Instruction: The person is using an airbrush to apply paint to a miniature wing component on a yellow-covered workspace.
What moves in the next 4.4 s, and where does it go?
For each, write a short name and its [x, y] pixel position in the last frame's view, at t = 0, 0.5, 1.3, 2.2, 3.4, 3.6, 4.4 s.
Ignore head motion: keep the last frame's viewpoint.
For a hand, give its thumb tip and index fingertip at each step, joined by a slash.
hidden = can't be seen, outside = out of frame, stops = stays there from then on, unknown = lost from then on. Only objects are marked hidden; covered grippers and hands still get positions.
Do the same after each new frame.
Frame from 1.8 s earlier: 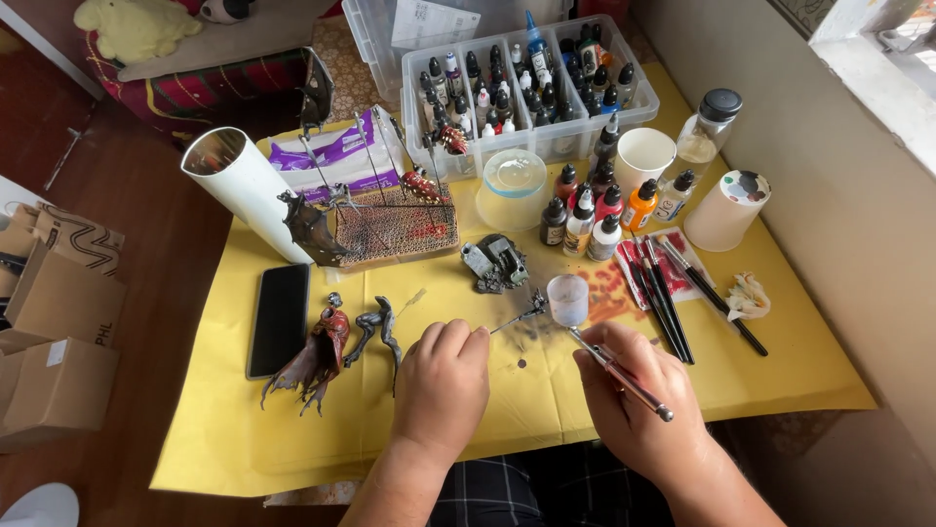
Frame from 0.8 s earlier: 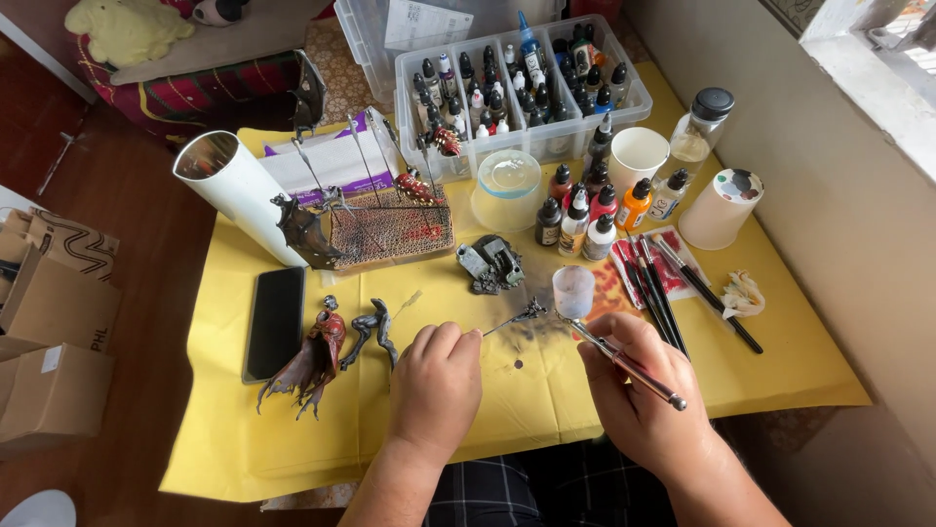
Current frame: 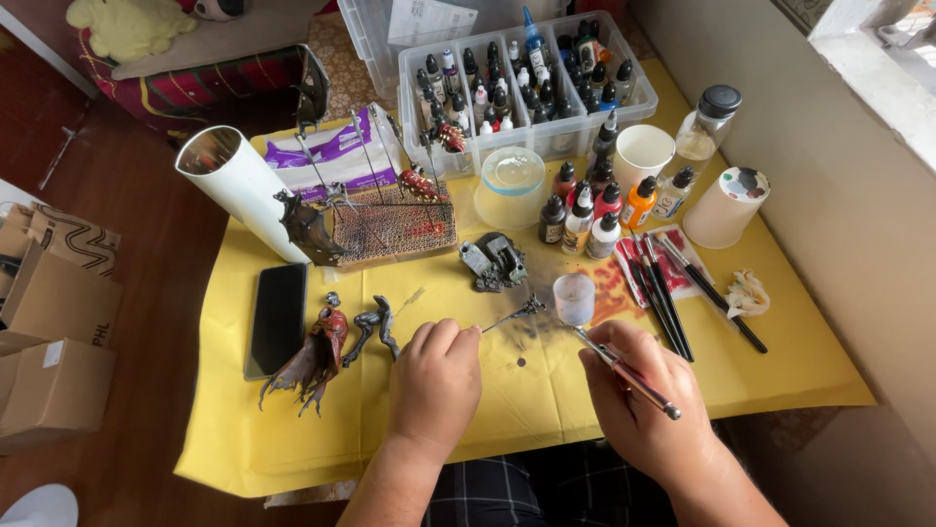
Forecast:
silver and red airbrush with paint cup: [613, 362] [638, 364] [636, 370] [617, 355] stops
small dark miniature limb on a stick: [531, 306] [494, 288] [496, 288] [485, 284] [390, 127] [386, 124] [393, 140]
left hand: [459, 343]/[472, 339] [460, 337]/[462, 340] [454, 326]/[455, 326] [458, 326]/[459, 323] [394, 199]/[397, 190] [390, 199]/[394, 188] [400, 218]/[388, 200]
right hand: [592, 358]/[600, 340] [614, 359]/[624, 332] [606, 365]/[610, 331] [591, 352]/[598, 326] [605, 348]/[615, 328] stops

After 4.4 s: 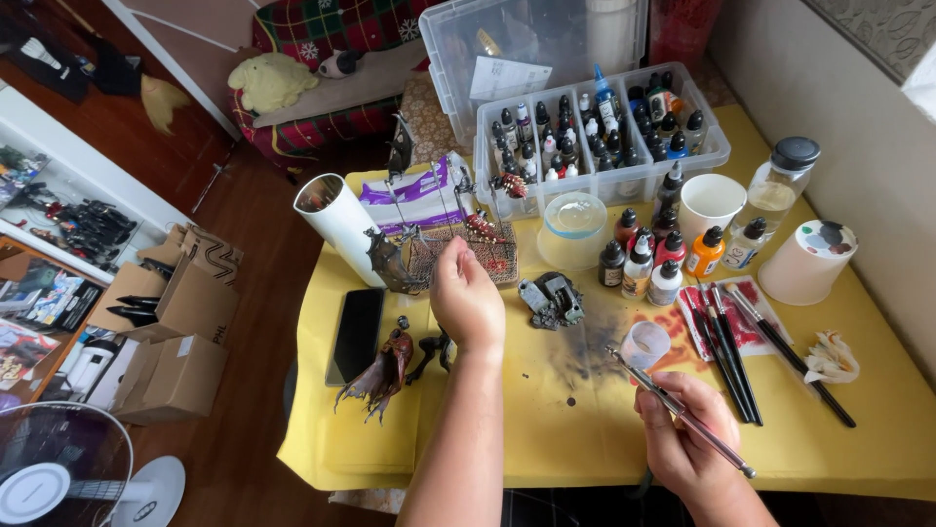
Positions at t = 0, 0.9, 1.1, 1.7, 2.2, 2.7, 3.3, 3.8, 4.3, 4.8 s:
silver and red airbrush with paint cup: [668, 401] [664, 399] [663, 400] [656, 410] [647, 408] [635, 409] [650, 401] [642, 407] [658, 399] [655, 394]
small gray miniature limb on a stick: [411, 233] [419, 223] [427, 219] [563, 348] [565, 352] [567, 356] [566, 357] [563, 352] [564, 350] [571, 356]
left hand: [465, 257]/[456, 241] [438, 259]/[443, 250] [447, 259]/[452, 251] [509, 379]/[513, 372] [505, 382]/[515, 376] [505, 382]/[517, 375] [506, 385]/[517, 378] [496, 385]/[515, 375] [506, 382]/[515, 373] [509, 384]/[519, 375]
right hand: [650, 399]/[663, 378] [645, 396]/[653, 373] [645, 396]/[652, 370] [630, 409]/[631, 380] [623, 404]/[634, 389] [614, 409]/[619, 391] [627, 397]/[638, 383] [618, 403]/[623, 388] [632, 394]/[642, 382] [630, 389]/[639, 371]

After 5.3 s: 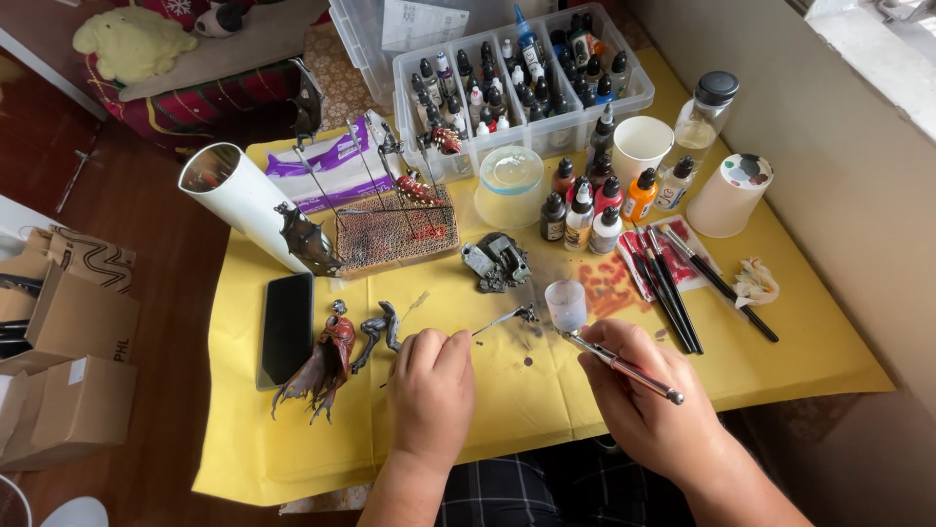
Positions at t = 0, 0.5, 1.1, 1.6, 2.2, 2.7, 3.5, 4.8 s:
silver and red airbrush with paint cup: [613, 359] [601, 365] [591, 355] [604, 354] [603, 363] [604, 362] [652, 351] [636, 359]
small gray miniature limb on a stick: [526, 315] [525, 315] [526, 316] [525, 315] [524, 316] [524, 317] [371, 185] [337, 174]
left hand: [458, 343]/[466, 335] [454, 343]/[467, 336] [461, 344]/[471, 335] [459, 343]/[471, 337] [459, 342]/[470, 337] [456, 346]/[473, 340] [399, 226]/[400, 220] [369, 209]/[377, 213]
right hand: [589, 360]/[591, 340] [579, 368]/[583, 349] [571, 357]/[575, 339] [584, 358]/[588, 340] [583, 366]/[587, 348] [583, 360]/[587, 338] [633, 351]/[648, 330] [613, 357]/[622, 335]

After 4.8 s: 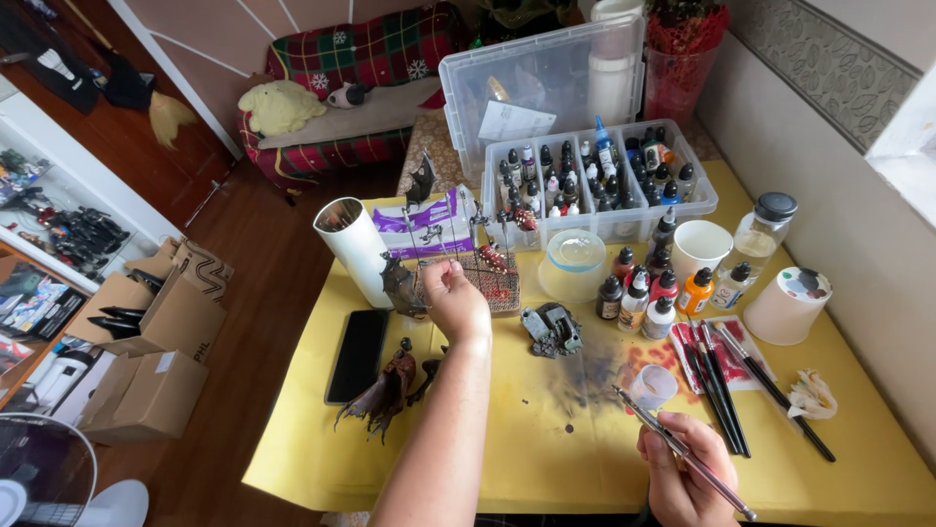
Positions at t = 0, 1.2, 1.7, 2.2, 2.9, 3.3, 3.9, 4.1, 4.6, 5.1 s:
dark miniature bat wing on a stick: [401, 285] [382, 282] [374, 280] [366, 273] [374, 281] [370, 280] [357, 274] [349, 272] [436, 303] [503, 354]
left hand: [451, 266]/[457, 270] [427, 307]/[403, 304] [404, 285]/[413, 273] [405, 284]/[415, 270] [404, 293]/[416, 275] [399, 280]/[414, 270] [391, 277]/[409, 271] [386, 274]/[402, 268] [445, 345]/[463, 335] [464, 399]/[482, 385]

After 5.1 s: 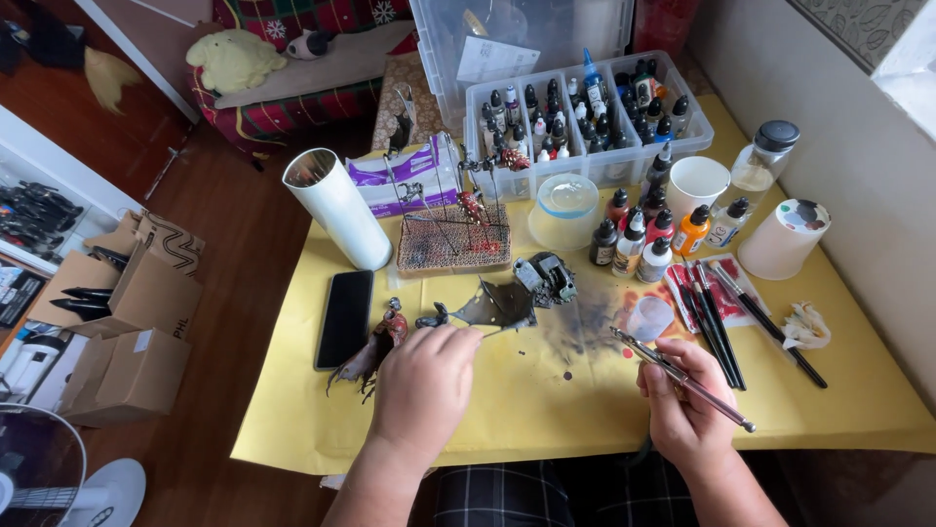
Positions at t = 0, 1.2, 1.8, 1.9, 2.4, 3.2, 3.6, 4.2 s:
silver and red airbrush with paint cup: [674, 370] [627, 387] [628, 389] [631, 389] [621, 384] [617, 383] [640, 377] [632, 387]
dark miniature bat wing on a stick: [497, 305] [539, 312] [544, 313] [546, 313] [550, 314] stops
left hand: [458, 354]/[475, 339] [489, 353]/[503, 375] [491, 354]/[507, 378] [493, 353]/[507, 379] [501, 358]/[512, 383] stops
right hand: [654, 370]/[661, 347] [606, 386]/[609, 363] [605, 390]/[611, 372] [608, 390]/[614, 370] [598, 385]/[604, 366] [595, 385]/[600, 365] [617, 374]/[627, 356] [608, 386]/[611, 364]

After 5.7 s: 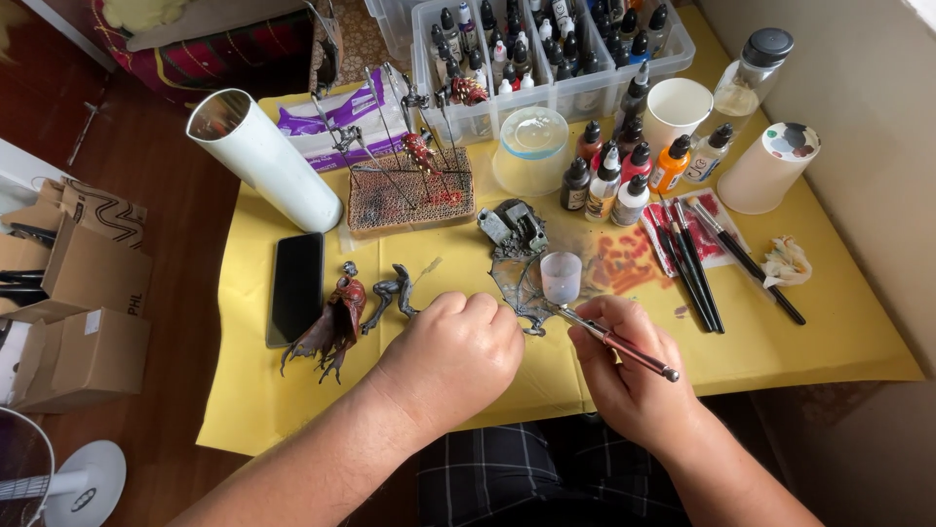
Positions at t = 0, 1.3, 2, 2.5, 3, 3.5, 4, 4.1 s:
silver and red airbrush with paint cup: [605, 335] [599, 350] [590, 356] [592, 350] [608, 345] [621, 335] [636, 319] [634, 319]
dark miniature bat wing on a stick: [522, 288] [521, 290] [536, 301] [536, 306] [538, 310] [542, 310] [537, 304] [536, 305]
left hand: [467, 334]/[485, 363] [475, 338]/[483, 366] [484, 336]/[488, 369] [480, 344]/[487, 378] [488, 353]/[493, 378] [485, 346]/[489, 377] [468, 339]/[486, 371] [470, 339]/[485, 371]
right hand: [579, 335]/[586, 315] [576, 352]/[575, 323] [569, 356]/[573, 337] [564, 347]/[572, 328] [575, 335]/[587, 318] [591, 329]/[600, 312] [606, 315]/[616, 295] [605, 316]/[617, 298]

